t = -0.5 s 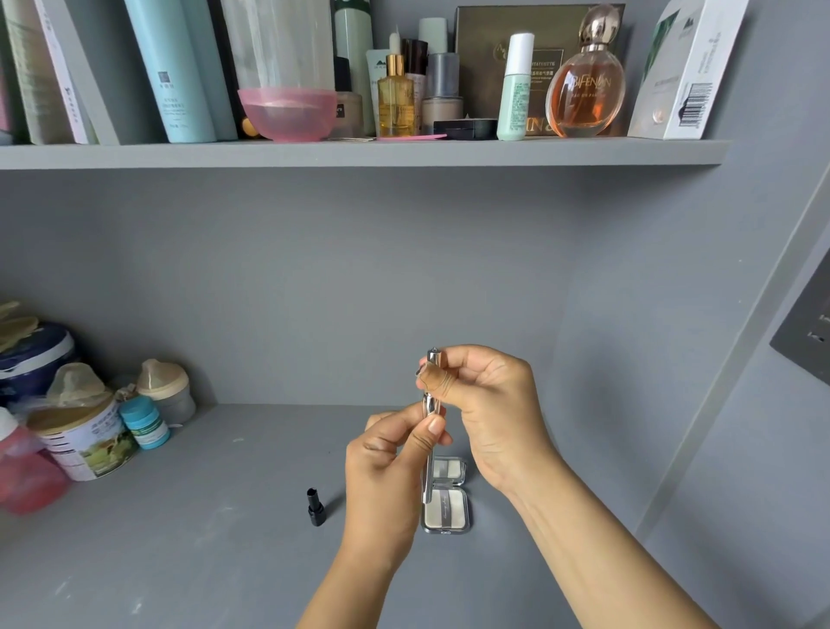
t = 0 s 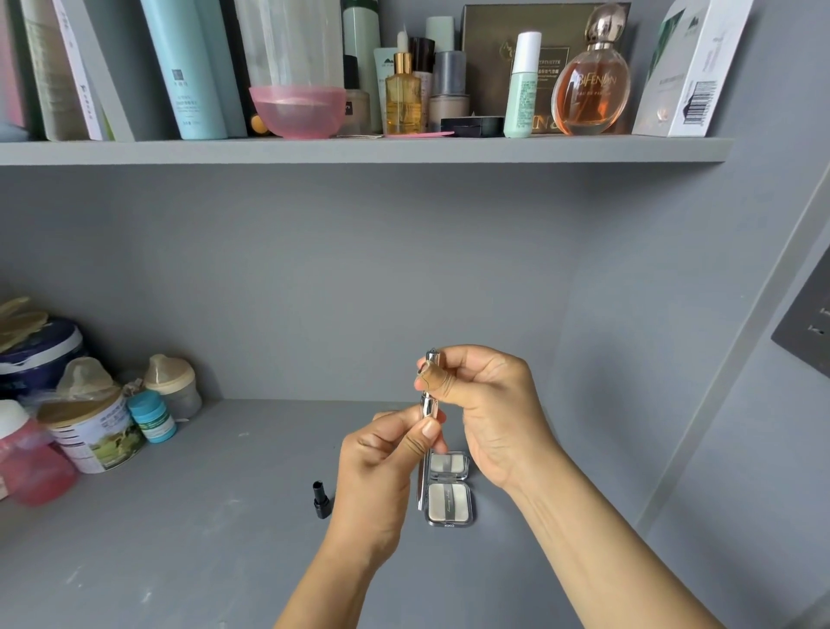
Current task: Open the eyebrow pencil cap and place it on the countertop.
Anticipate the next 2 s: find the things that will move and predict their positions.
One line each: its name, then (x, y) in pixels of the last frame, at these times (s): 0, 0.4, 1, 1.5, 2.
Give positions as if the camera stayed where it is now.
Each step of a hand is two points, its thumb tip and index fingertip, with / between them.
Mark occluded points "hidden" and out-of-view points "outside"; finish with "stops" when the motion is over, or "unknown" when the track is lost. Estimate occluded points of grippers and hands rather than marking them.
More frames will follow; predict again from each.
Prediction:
silver eyebrow pencil: (425, 450) (419, 480) (402, 451) (415, 513) (414, 531)
silver pencil cap: (432, 370) (502, 302) (487, 406) (521, 497) (519, 536)
left hand: (435, 420)/(448, 447) (440, 472)/(440, 485) (421, 441)/(414, 441) (427, 504)/(412, 501) (417, 524)/(410, 522)
right hand: (415, 370)/(422, 371) (484, 305)/(493, 296) (469, 419)/(482, 408) (501, 489)/(506, 486) (514, 530)/(515, 530)

